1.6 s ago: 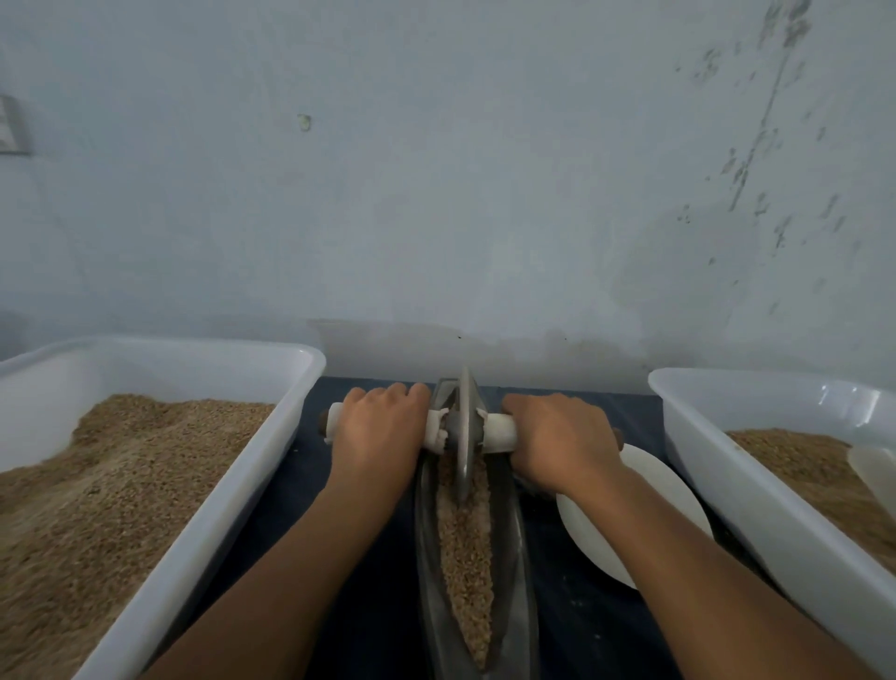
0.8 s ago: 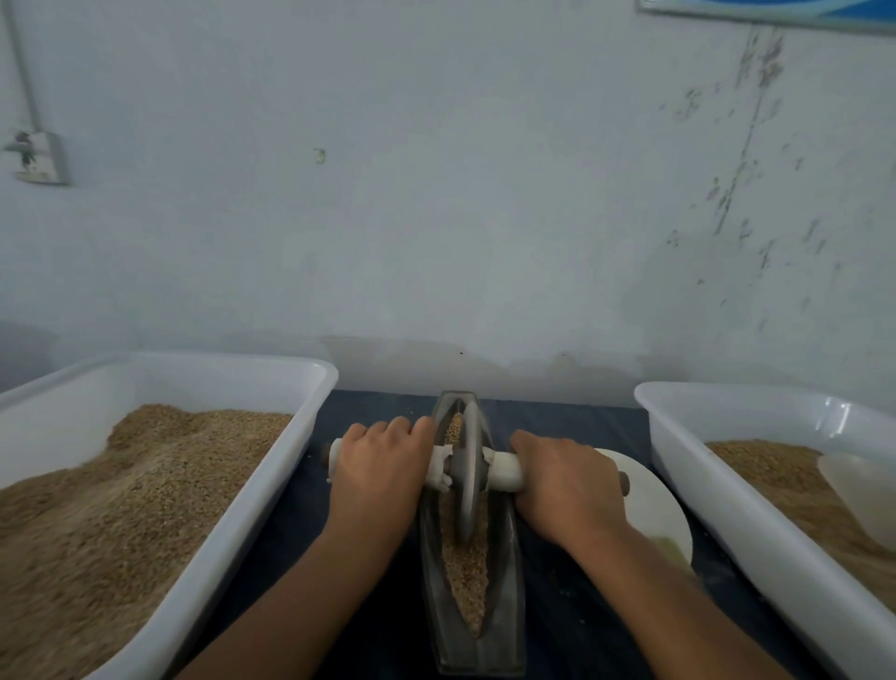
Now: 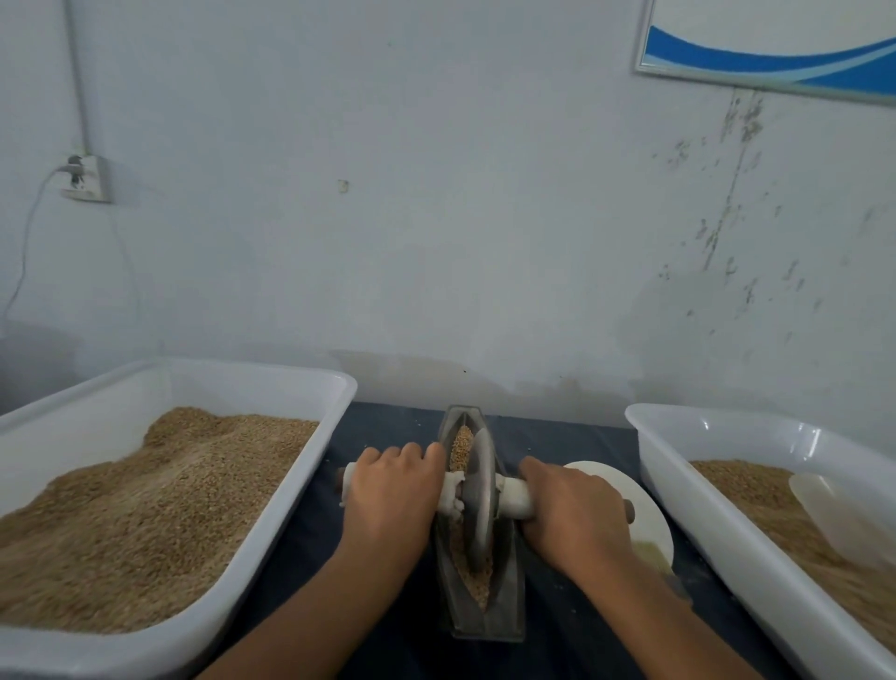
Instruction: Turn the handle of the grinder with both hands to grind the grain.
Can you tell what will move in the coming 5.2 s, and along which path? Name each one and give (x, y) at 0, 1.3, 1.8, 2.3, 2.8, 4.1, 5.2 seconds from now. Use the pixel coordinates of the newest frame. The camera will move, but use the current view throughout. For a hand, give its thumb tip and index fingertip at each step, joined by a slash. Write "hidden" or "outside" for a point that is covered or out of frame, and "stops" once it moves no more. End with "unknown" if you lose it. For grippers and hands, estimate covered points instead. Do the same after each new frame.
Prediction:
metal grinding wheel with white handles: (480, 496) (475, 475) (479, 498) (476, 474) (475, 443) (485, 497) (479, 439)
left hand: (423, 488)/(430, 465) (425, 465)/(429, 453) (410, 498)/(422, 475) (428, 456)/(428, 452) (432, 427)/(432, 431) (415, 498)/(430, 477) (428, 420)/(432, 424)
right hand: (521, 507)/(526, 485) (523, 481)/(522, 470) (534, 520)/(533, 503) (521, 483)/(521, 470) (509, 470)/(504, 455) (535, 534)/(536, 502) (511, 472)/(506, 457)

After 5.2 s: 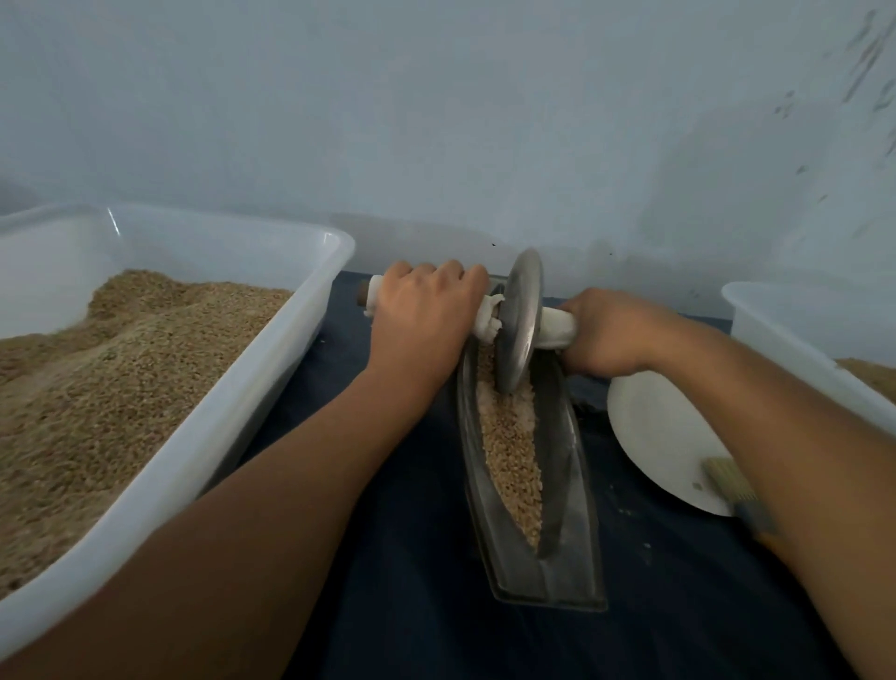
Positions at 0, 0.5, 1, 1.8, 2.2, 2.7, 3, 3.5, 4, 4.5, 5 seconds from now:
metal grinding wheel with white handles: (519, 321) (522, 335) (523, 374) (522, 363) (518, 329) (519, 343) (521, 365) (531, 392) (518, 358) (518, 337) (523, 368)
left hand: (451, 293)/(458, 298) (448, 304)/(454, 309) (420, 361)/(446, 358) (443, 337)/(453, 341) (444, 296)/(448, 309) (439, 303)/(449, 320) (430, 336)/(445, 342) (432, 397)/(450, 372) (440, 322)/(447, 336) (439, 291)/(450, 312) (437, 330)/(446, 343)
right hand: (559, 364)/(551, 346) (563, 365)/(569, 355) (584, 395)/(598, 378) (575, 387)/(585, 371) (554, 371)/(552, 351) (567, 368)/(568, 354) (575, 384)/(588, 367) (602, 414)/(611, 407) (573, 386)/(575, 366) (564, 361)/(569, 350) (587, 395)/(601, 385)

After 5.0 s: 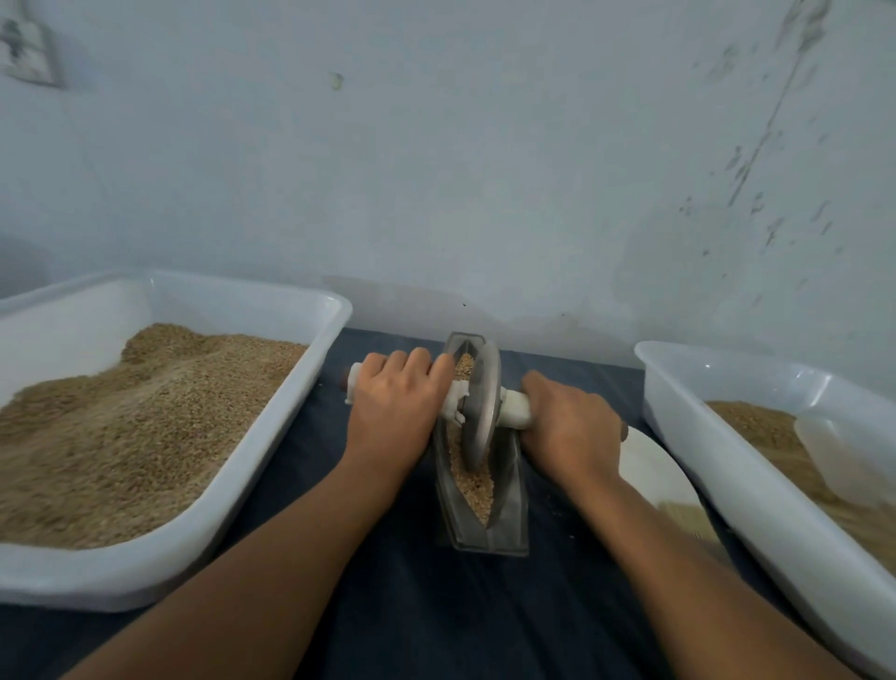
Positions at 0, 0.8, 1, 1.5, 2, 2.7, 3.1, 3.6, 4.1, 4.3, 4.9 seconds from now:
metal grinding wheel with white handles: (482, 404) (481, 409) (481, 399) (481, 378) (481, 391) (486, 419) (483, 405) (483, 379) (481, 390) (480, 397) (485, 421)
left hand: (418, 375)/(424, 384) (419, 387)/(421, 392) (419, 371)/(425, 381) (422, 340)/(426, 357) (422, 360)/(428, 371) (412, 419)/(420, 406) (415, 371)/(424, 387) (427, 341)/(429, 359) (421, 357)/(427, 370) (417, 363)/(425, 375) (412, 405)/(428, 396)
right hand: (531, 426)/(538, 416) (527, 424)/(535, 412) (519, 417)/(525, 405) (513, 412)/(512, 400) (520, 409)/(520, 399) (538, 436)/(541, 430) (519, 422)/(527, 407) (507, 413)/(509, 398) (520, 406)/(522, 393) (519, 413)/(527, 397) (539, 437)/(545, 432)

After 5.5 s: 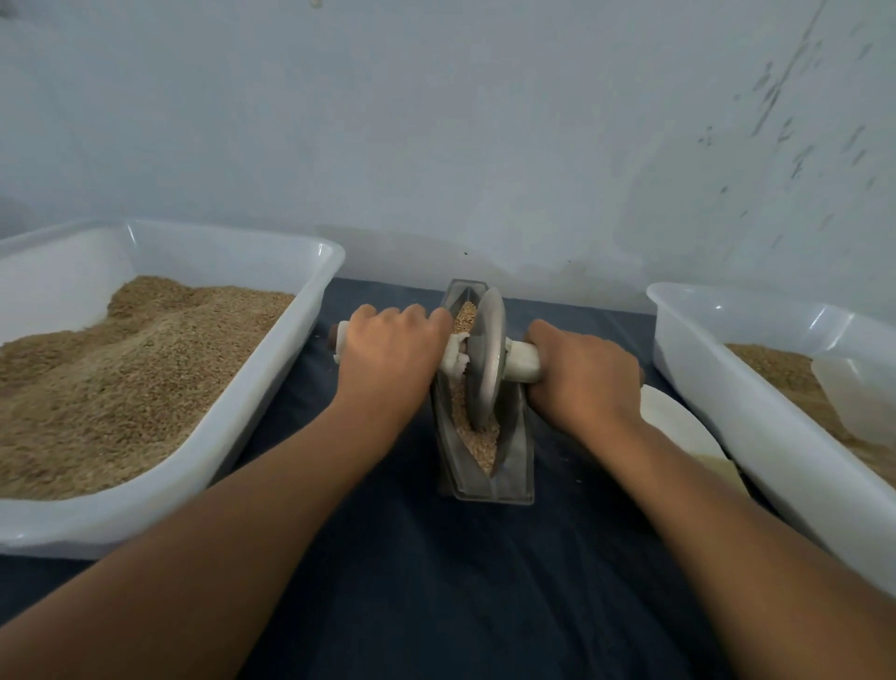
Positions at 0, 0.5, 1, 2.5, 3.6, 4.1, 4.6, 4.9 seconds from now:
metal grinding wheel with white handles: (487, 358) (483, 331) (483, 327) (479, 331) (487, 364) (487, 372) stops
left hand: (417, 344)/(425, 336) (423, 297)/(425, 306) (421, 290)/(425, 302) (413, 298)/(422, 307) (407, 356)/(427, 327) (413, 371)/(426, 337) (421, 371)/(431, 341) (420, 372)/(429, 343)
right hand: (534, 370)/(544, 358) (522, 358)/(527, 347) (517, 345)/(522, 335) (523, 352)/(517, 339) (540, 374)/(545, 366) (548, 385)/(550, 373) stops

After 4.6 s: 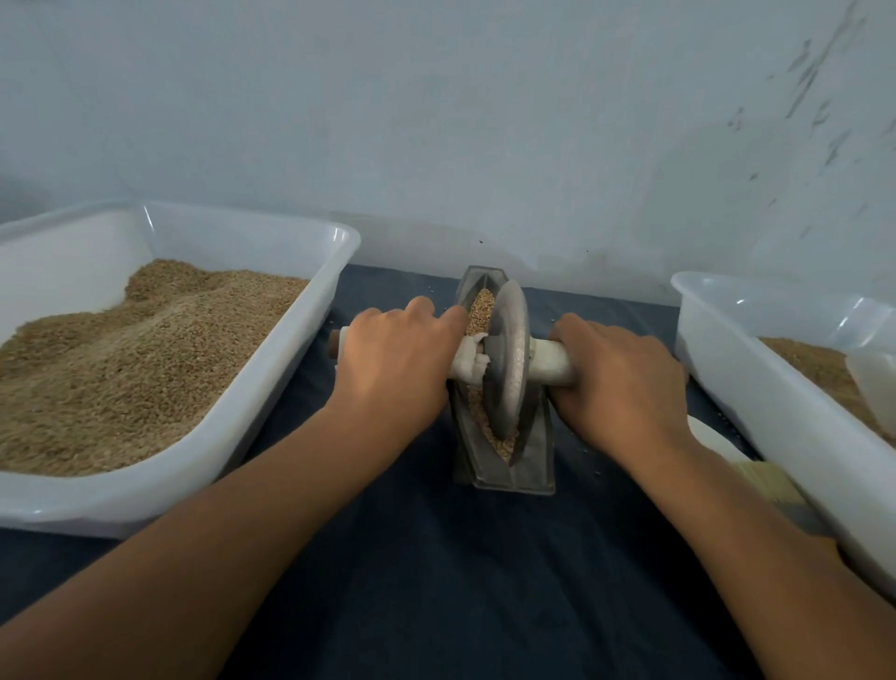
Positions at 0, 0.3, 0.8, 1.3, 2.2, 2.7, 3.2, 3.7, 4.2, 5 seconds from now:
metal grinding wheel with white handles: (507, 359) (505, 359) (499, 351) (496, 330) (501, 330) (505, 349) (515, 352) (517, 362) (509, 363) (498, 330)
left hand: (437, 357)/(447, 327) (436, 359)/(445, 329) (430, 354)/(451, 309) (440, 319)/(449, 294) (438, 312)/(443, 296) (424, 342)/(444, 319) (419, 339)/(448, 303) (429, 347)/(458, 291) (429, 354)/(457, 306) (434, 322)/(463, 262)
right hand: (560, 372)/(570, 359) (562, 374)/(572, 358) (559, 372)/(566, 354) (543, 341)/(543, 322) (539, 341)/(547, 325) (553, 363)/(564, 349) (548, 370)/(569, 349) (559, 386)/(568, 368) (551, 385)/(558, 367) (527, 356)/(522, 281)

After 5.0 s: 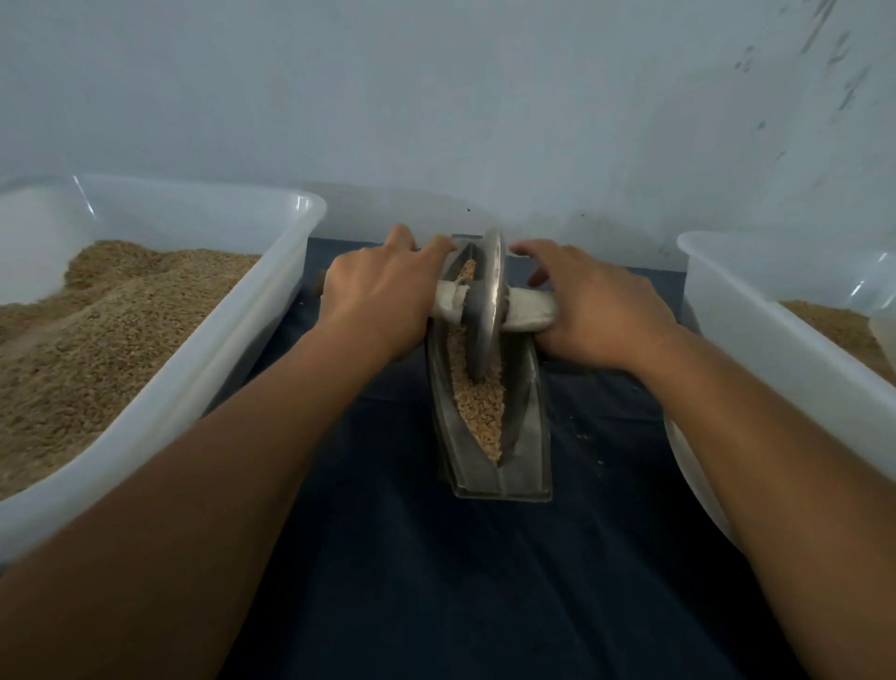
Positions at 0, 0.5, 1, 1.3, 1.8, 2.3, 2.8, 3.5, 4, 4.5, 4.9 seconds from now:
metal grinding wheel with white handles: (486, 306) (487, 303) (487, 305) (495, 310) (492, 311) (493, 311) (495, 294) (491, 290) (495, 329) (493, 327) (494, 294)
left hand: (414, 299)/(444, 229) (424, 302)/(454, 243) (428, 306)/(457, 245) (435, 317)/(458, 254) (441, 309)/(475, 246) (435, 307)/(467, 254) (426, 288)/(454, 237) (412, 283)/(437, 245) (401, 340)/(407, 319) (406, 329)/(414, 318) (419, 278)/(434, 247)
right hand: (519, 333)/(511, 249) (522, 331)/(501, 253) (521, 328)/(493, 260) (524, 334)/(497, 267) (529, 334)/(499, 274) (532, 334)/(514, 278) (537, 303)/(551, 286) (547, 304)/(547, 282) (549, 380)/(554, 351) (548, 357)/(539, 325) (552, 300)/(542, 281)

